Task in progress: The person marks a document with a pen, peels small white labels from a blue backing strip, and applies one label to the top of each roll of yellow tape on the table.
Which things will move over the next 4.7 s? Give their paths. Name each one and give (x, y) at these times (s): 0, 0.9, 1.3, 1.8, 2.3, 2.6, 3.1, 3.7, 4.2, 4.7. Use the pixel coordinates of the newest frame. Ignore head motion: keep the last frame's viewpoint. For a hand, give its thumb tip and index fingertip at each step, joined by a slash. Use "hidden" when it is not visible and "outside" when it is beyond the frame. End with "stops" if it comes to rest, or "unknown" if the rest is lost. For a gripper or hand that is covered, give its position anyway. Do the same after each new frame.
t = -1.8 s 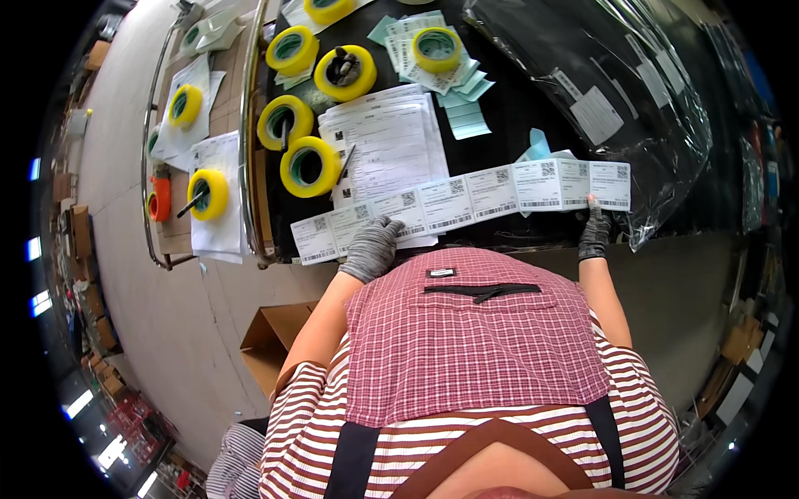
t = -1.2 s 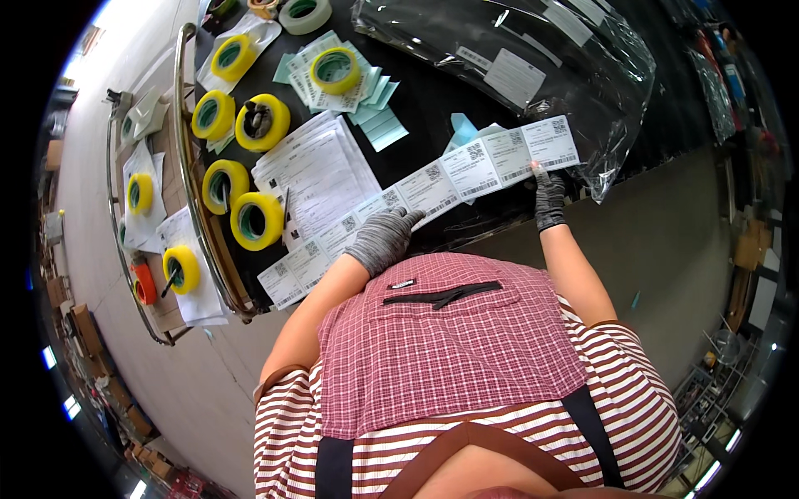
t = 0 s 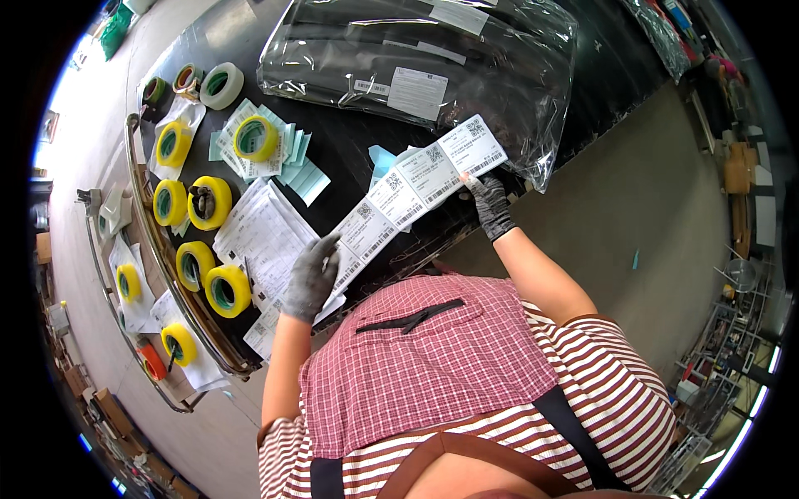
long strip of white shipping labels: (377, 222) (372, 230) (372, 230) (372, 230) (372, 230) (372, 230) (372, 230) (372, 230) (372, 230) (355, 250)
left hand: (336, 256)/(337, 237) (290, 321)/(283, 307) (288, 324)/(279, 311) (290, 328)/(280, 314) (293, 327)/(282, 313) (287, 333)/(277, 318) (277, 353)/(271, 340) (278, 350)/(270, 340) (281, 341)/(253, 316) (270, 328)/(255, 316)
right hand: (464, 174)/(461, 171) (500, 168)/(495, 169) (482, 166)/(480, 148) (430, 218)/(423, 197) (395, 249)/(383, 229) (377, 267)/(363, 253) (344, 292)/(330, 286) (297, 336)/(286, 330) (485, 161)/(488, 168) (417, 193)/(418, 175)

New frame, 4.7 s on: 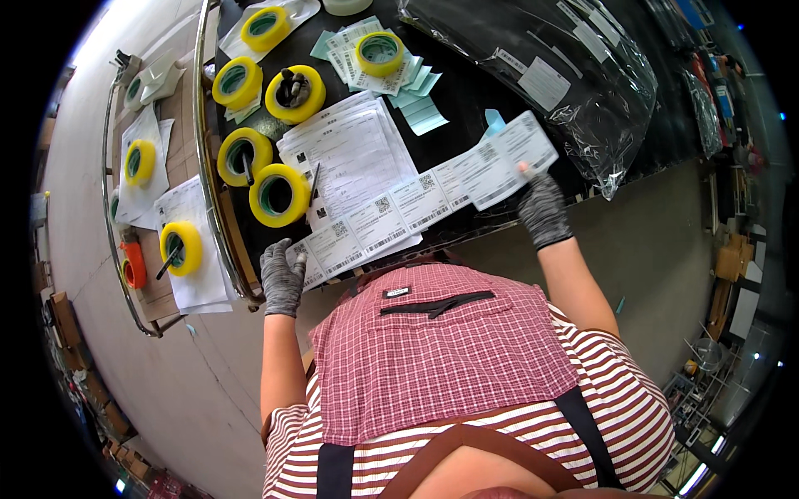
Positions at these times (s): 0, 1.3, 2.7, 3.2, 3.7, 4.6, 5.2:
long strip of white shipping labels: (418, 202) (386, 225) (292, 294) (327, 266) (321, 274) stops
pen: (315, 183) (315, 183) (319, 179) (392, 152) (448, 232) stops
left hand: (301, 259)/(287, 240) (307, 282)/(285, 259) (261, 318)/(261, 294) (303, 272)/(305, 267) (300, 275)/(298, 267) unknown
right hand: (522, 166)/(519, 151) (453, 194)/(435, 175) (335, 177)/(324, 174) (394, 160)/(397, 161) (424, 230)/(427, 228) stops

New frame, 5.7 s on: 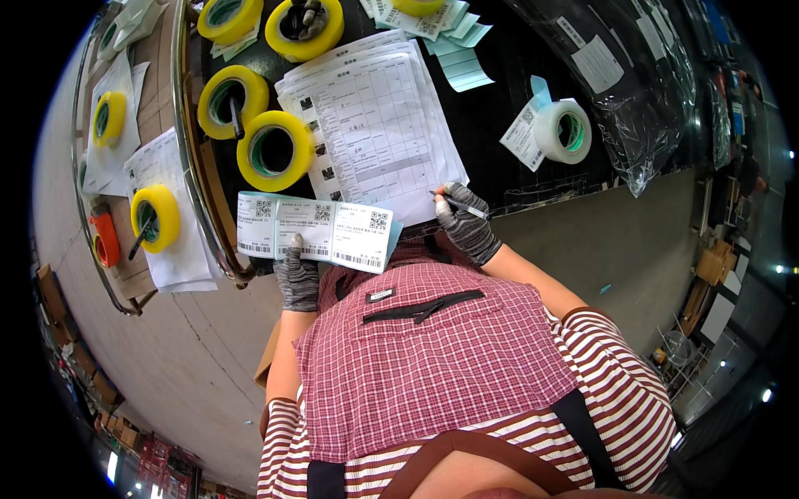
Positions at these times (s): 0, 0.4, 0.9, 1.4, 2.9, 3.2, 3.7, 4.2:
long strip of white shipping labels: (316, 231) (316, 230) (314, 228) (352, 218) (340, 192) (348, 194) (381, 187) (381, 187)
pen: (459, 205) (460, 204) (480, 180) (406, 182) (365, 218) (363, 220) (461, 142) (465, 162)
thick yellow tape roll: (275, 151) (275, 151) (275, 151) (275, 151) (257, 155) (266, 197) (320, 182) (327, 195)
left hand: (297, 237)/(292, 226) (296, 236)/(293, 226) (297, 233)/(301, 221) (328, 222)/(338, 199) (278, 161)/(265, 162) (312, 227)/(288, 208) (356, 206)/(336, 190) (317, 129)/(303, 108)
right hand: (439, 200)/(438, 194) (440, 201)/(439, 196) (459, 181)/(449, 178) (417, 204)/(420, 176) (378, 199)/(365, 188) (377, 199)/(368, 187) (470, 157)/(473, 129) (468, 51)/(474, 26)

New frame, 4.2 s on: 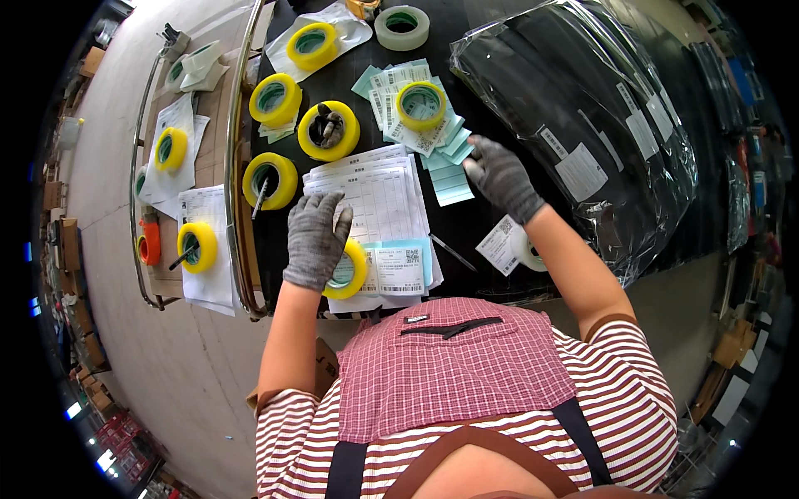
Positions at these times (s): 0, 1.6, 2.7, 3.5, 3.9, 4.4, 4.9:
bundle of white labels on blue backing: (411, 110) (418, 129) (404, 148) (404, 149) (418, 140) (416, 123) (380, 159)
left hand: (347, 212)/(339, 195) (404, 134)/(409, 84) (395, 157)/(394, 148) (397, 160)/(392, 150) (417, 165)/(411, 148) (412, 157)/(404, 139) (368, 178)/(376, 170)
right hand: (464, 163)/(471, 141) (429, 129)/(431, 107) (420, 110)/(403, 74) (422, 105)/(419, 78) (441, 151)/(435, 129) (440, 147)/(437, 125) (432, 100)/(433, 81)

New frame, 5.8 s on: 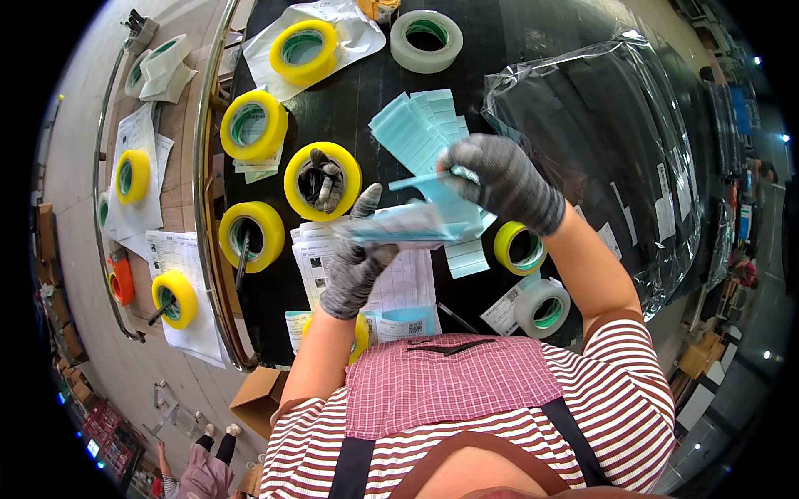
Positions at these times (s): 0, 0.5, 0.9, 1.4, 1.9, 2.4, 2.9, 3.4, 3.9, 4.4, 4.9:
bundle of white labels on blue backing: (399, 227) (352, 234) (346, 233) (347, 233) (348, 230) (362, 224) (368, 220) (400, 224) (385, 239) (377, 244) (376, 245)
short blue strip with barcode stickers: (437, 191) (463, 190) (444, 194) (444, 194) (444, 195) (454, 191) (443, 185) stops
left hand: (392, 248)/(388, 215) (334, 247)/(338, 225) (326, 250)/(325, 211) (328, 251)/(322, 205) (328, 250)/(326, 207) (349, 234)/(351, 209) (351, 229)/(355, 206) (387, 228)/(396, 188) (353, 243)/(369, 220) (341, 249)/(354, 227) (345, 244)/(356, 225)
right hand: (449, 180)/(446, 167) (474, 150)/(475, 136) (436, 178)/(464, 142) (442, 180)/(463, 147) (448, 177)/(464, 136) (451, 171)/(467, 130) (426, 110)/(398, 93) (463, 165)/(459, 152) (467, 117)/(468, 95) (449, 158)/(446, 134) (432, 151)/(411, 89)

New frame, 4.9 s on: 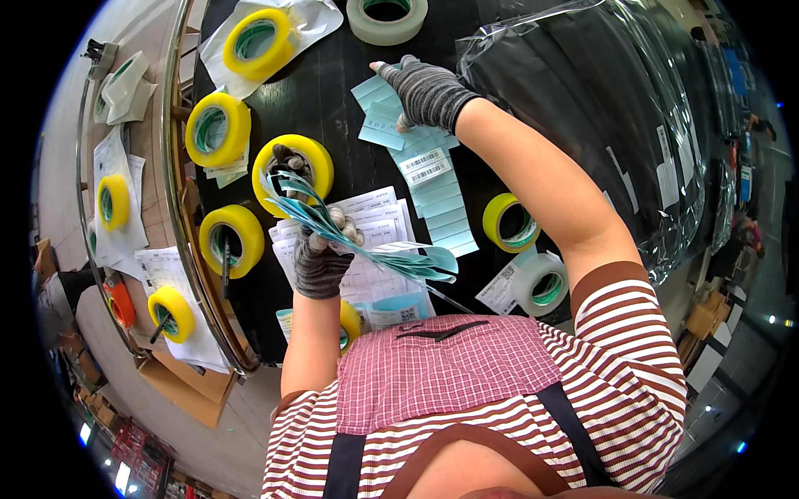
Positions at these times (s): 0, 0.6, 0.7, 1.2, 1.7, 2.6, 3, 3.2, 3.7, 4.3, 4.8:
bundle of white labels on blue backing: (352, 238) (352, 231) (352, 225) (349, 218) (343, 240) (337, 244) (339, 245) (338, 241) (377, 115) (389, 126) (389, 126)
long blue backing strip: (438, 202) (438, 202) (438, 202) (438, 202) (425, 173) (456, 220) (453, 222) (457, 223) (447, 193) (453, 199) (463, 200)
short blue strip with barcode stickers: (423, 162) (416, 171) (411, 172) (365, 207) hidden hidden hidden hidden hidden hidden hidden
clear tape roll: (387, 15) (387, 15) (387, 15) (387, 15) (387, 15) (387, 15) (387, 15) (387, 15) (388, 12) (389, 8) outside
left hand: (319, 241)/(328, 220) (323, 234)/(332, 213) (324, 229)/(332, 207) (351, 244)/(347, 182) (307, 255)/(318, 226) (299, 255)/(321, 231) (297, 256)/(321, 233) (302, 255)/(321, 221) (356, 106)/(322, 79) (391, 42)/(382, 16) (398, 37)/(393, 17)
right hand: (407, 128)/(378, 65) (405, 117)/(386, 67) (403, 117)/(386, 61) (394, 241)/(377, 144) (405, 93)/(403, 50) (506, 215)/(491, 204) (502, 201)/(480, 190) (486, 170)/(468, 155) (459, 107)/(444, 95) (465, 137)/(449, 123) (496, 149)/(487, 128)

